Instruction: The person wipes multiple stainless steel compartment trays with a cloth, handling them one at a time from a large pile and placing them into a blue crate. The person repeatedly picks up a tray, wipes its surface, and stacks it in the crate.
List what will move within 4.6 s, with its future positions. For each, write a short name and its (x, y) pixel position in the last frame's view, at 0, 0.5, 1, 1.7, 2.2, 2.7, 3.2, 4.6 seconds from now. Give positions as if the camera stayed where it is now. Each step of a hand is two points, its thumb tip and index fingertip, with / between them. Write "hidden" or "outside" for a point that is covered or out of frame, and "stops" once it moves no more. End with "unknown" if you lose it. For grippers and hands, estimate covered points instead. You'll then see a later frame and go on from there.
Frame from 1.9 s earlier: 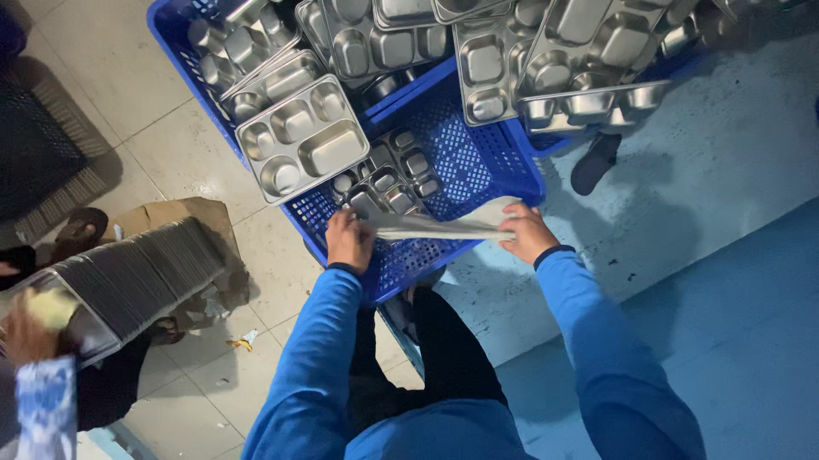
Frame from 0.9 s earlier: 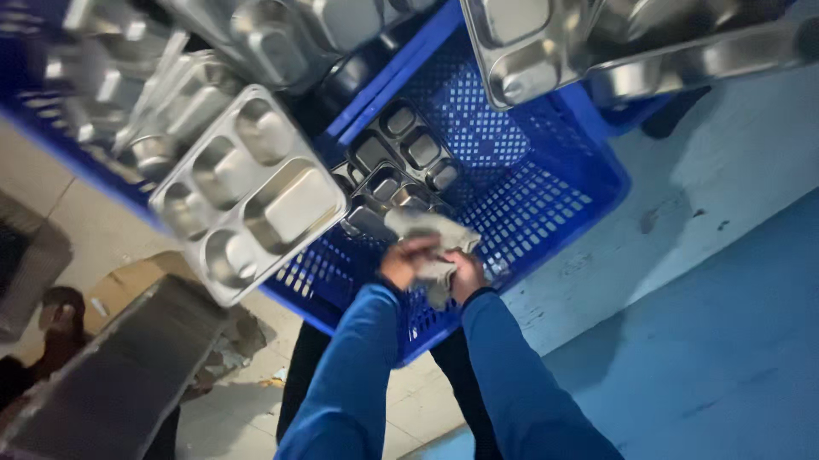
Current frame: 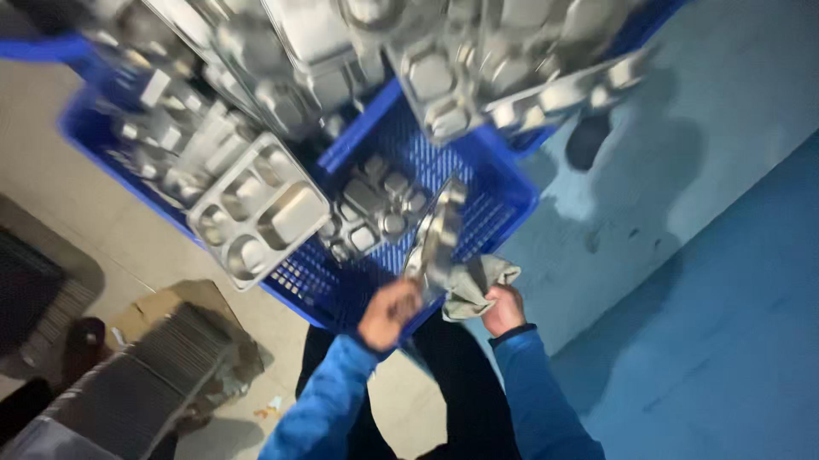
grey-white wiping cloth: (476, 284) (494, 309) (538, 449) outside outside outside (691, 414) outside
steel compartment tray: (435, 236) (466, 321) outside outside outside outside outside outside
left hand: (411, 302)/(416, 304) (433, 327)/(440, 254) outside/(474, 330) outside outside/(481, 438) outside outside unknown
right hand: (487, 296)/(482, 287) (492, 347)/(476, 329) outside/(508, 444) outside outside outside (735, 423)/(699, 360) outside

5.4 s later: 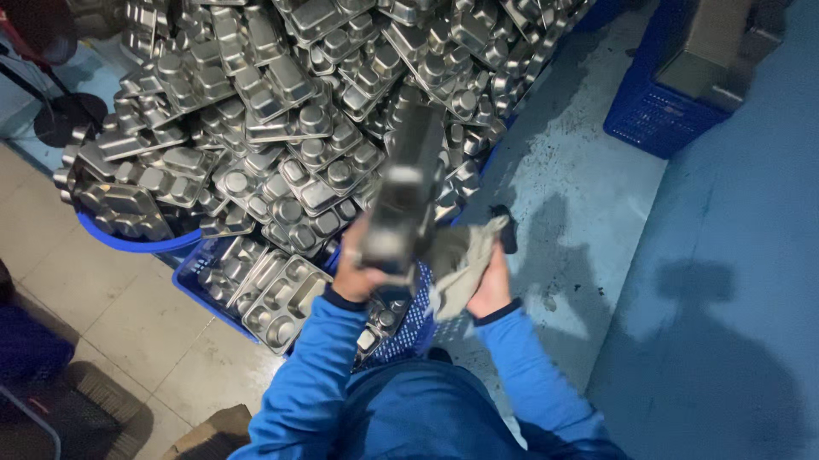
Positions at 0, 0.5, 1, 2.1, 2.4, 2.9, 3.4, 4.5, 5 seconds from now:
grey-white wiping cloth: (461, 262) (530, 244) (464, 255) (464, 200) (445, 265) (472, 221) (476, 238) (433, 215) (393, 265)
steel compartment tray: (403, 192) (466, 192) (420, 209) (447, 243) (442, 256) (432, 257) (424, 240) (356, 215) (365, 216)
left hand: (383, 276)/(391, 211) (413, 267)/(374, 193) (359, 251)/(363, 208) (382, 258)/(395, 217) (395, 278)/(403, 227) (378, 271)/(388, 222) (377, 268)/(376, 220) (305, 263)/(311, 225) (324, 264)/(316, 233)
right hand: (491, 234)/(460, 226) (506, 234)/(502, 232) (460, 245)/(483, 238) (441, 248)/(469, 202) (431, 260)/(440, 236) (450, 231)/(470, 207) (449, 251)/(464, 225) (453, 221)/(445, 199) (384, 301)/(387, 259)

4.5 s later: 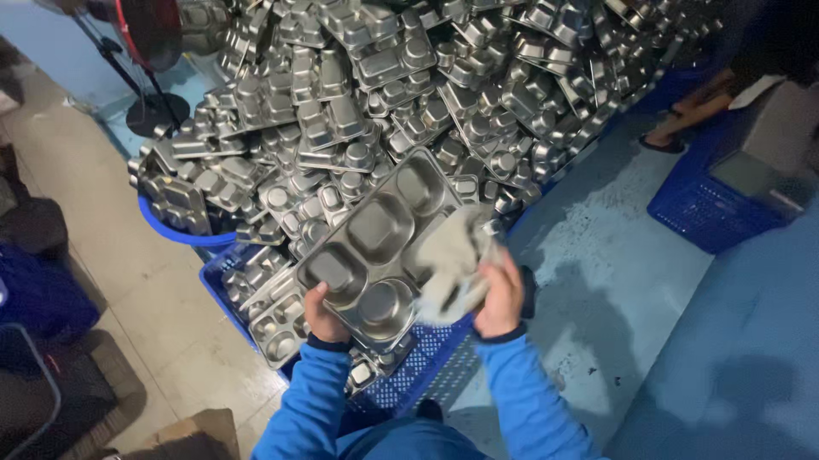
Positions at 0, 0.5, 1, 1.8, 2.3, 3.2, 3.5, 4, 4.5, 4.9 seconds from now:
grey-white wiping cloth: (454, 262) (407, 304) (457, 266) (365, 342) (373, 371) (428, 379) (442, 362) (443, 363) (424, 312) (425, 285)
steel compartment tray: (381, 249) (392, 250) (375, 294) (306, 310) (302, 337) stops
steel compartment tray: hidden hidden hidden hidden (389, 336) (389, 336) (394, 340) (421, 321) (410, 287) (431, 283)
left hand: (324, 286)/(338, 251) (341, 291)/(341, 259) (317, 320)/(327, 306) (306, 356)/(287, 345) (364, 358)/(368, 353) (395, 386)/(393, 381) (402, 384)/(395, 373) (432, 373)/(423, 349) (406, 337)/(413, 310) (420, 335)/(426, 293)
right hand: (473, 271)/(469, 248) (391, 338)/(402, 297) (455, 276)/(459, 260) (361, 322)/(371, 309) (387, 361)/(383, 351) (434, 384)/(433, 377) (448, 378)/(447, 365) (449, 372)/(442, 371) (413, 336)/(417, 308) (416, 337)/(421, 302)

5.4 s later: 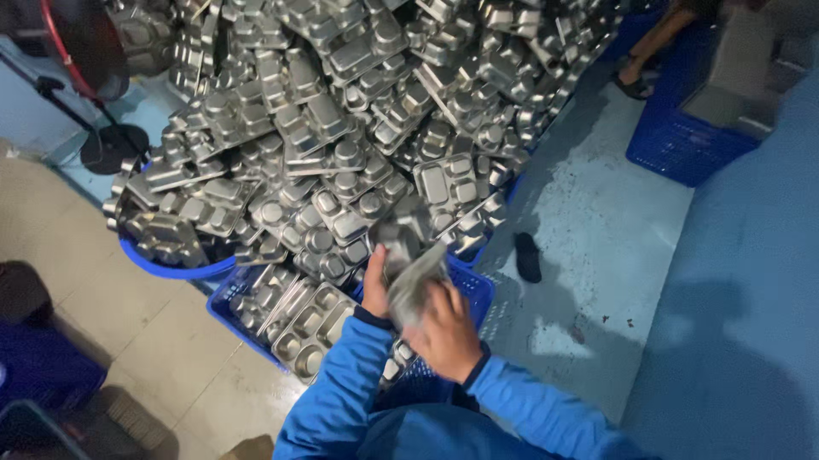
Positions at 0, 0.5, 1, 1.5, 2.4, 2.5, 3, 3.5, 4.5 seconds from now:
grey-white wiping cloth: (417, 284) (459, 304) (476, 293) (476, 255) (468, 240) (475, 241) (465, 236) (487, 285) (460, 301)
steel compartment tray: (407, 262) (408, 252) (420, 246) (417, 270) (421, 295) (430, 295) (423, 295) (398, 299) (388, 262)
left hand: (384, 254)/(411, 247) (366, 261)/(394, 245) (363, 282)/(393, 256) (359, 286)/(391, 258) (376, 327)/(408, 287) (371, 334)/(404, 297) (377, 341)/(406, 288) (327, 320)/(358, 275) (319, 296)/(344, 258)
right hand: (409, 327)/(422, 296) (455, 306)/(457, 288) (484, 286)/(481, 276) (480, 267)/(491, 238) (455, 241)/(452, 213) (483, 209)/(476, 191) (445, 235)/(449, 210) (485, 247)/(473, 239) (473, 315)/(467, 288)

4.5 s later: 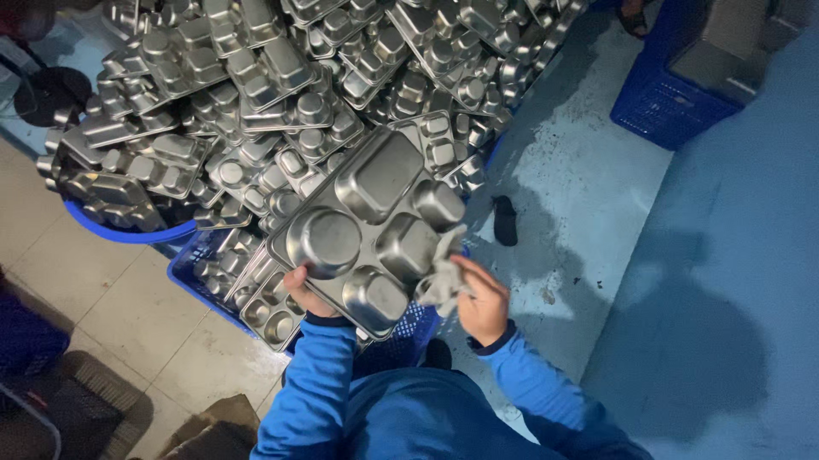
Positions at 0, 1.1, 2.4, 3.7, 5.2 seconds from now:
grey-white wiping cloth: (444, 272) (489, 208) (489, 225) (385, 275) (366, 307)
steel compartment tray: (369, 233) (379, 241) (415, 212) (425, 243) (306, 308)
left hand: (297, 269)/(322, 228) (333, 293)/(341, 237) (357, 255)/(372, 239) (376, 256)/(378, 226) (302, 353)/(296, 347)
right hand: (457, 286)/(451, 259) (498, 197)/(486, 180) (500, 227)/(525, 205) (382, 320)/(377, 267) (357, 296)/(361, 290)

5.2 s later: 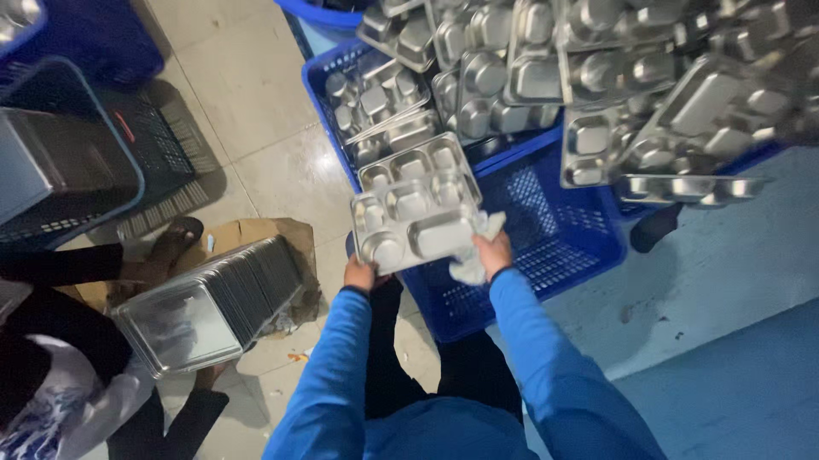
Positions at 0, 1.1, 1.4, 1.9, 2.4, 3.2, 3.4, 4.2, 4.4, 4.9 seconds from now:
grey-white wiping cloth: (476, 252) (525, 298) (561, 293) (589, 308) (642, 320) (573, 288) (553, 283) (515, 269) (505, 266) (465, 269)
steel compartment tray: (417, 221) (408, 181) stops
left hand: (379, 258)/(373, 245) (500, 281)/(510, 267) (541, 278)/(546, 273) (542, 281)/(551, 268) (526, 269)/(536, 258) (476, 257)/(469, 238) (485, 278)/(477, 263) (520, 301)/(524, 282) (499, 277)/(498, 259) (442, 242)/(433, 228)
right hand: (474, 234)/(479, 227) (555, 298)/(539, 284) (620, 288)/(600, 285) (687, 317)/(652, 295) (747, 339)/(709, 305) (659, 287)/(667, 269) (623, 304)/(628, 285) (516, 280)/(507, 279) (504, 274)/(500, 272) (467, 283)/(466, 276)

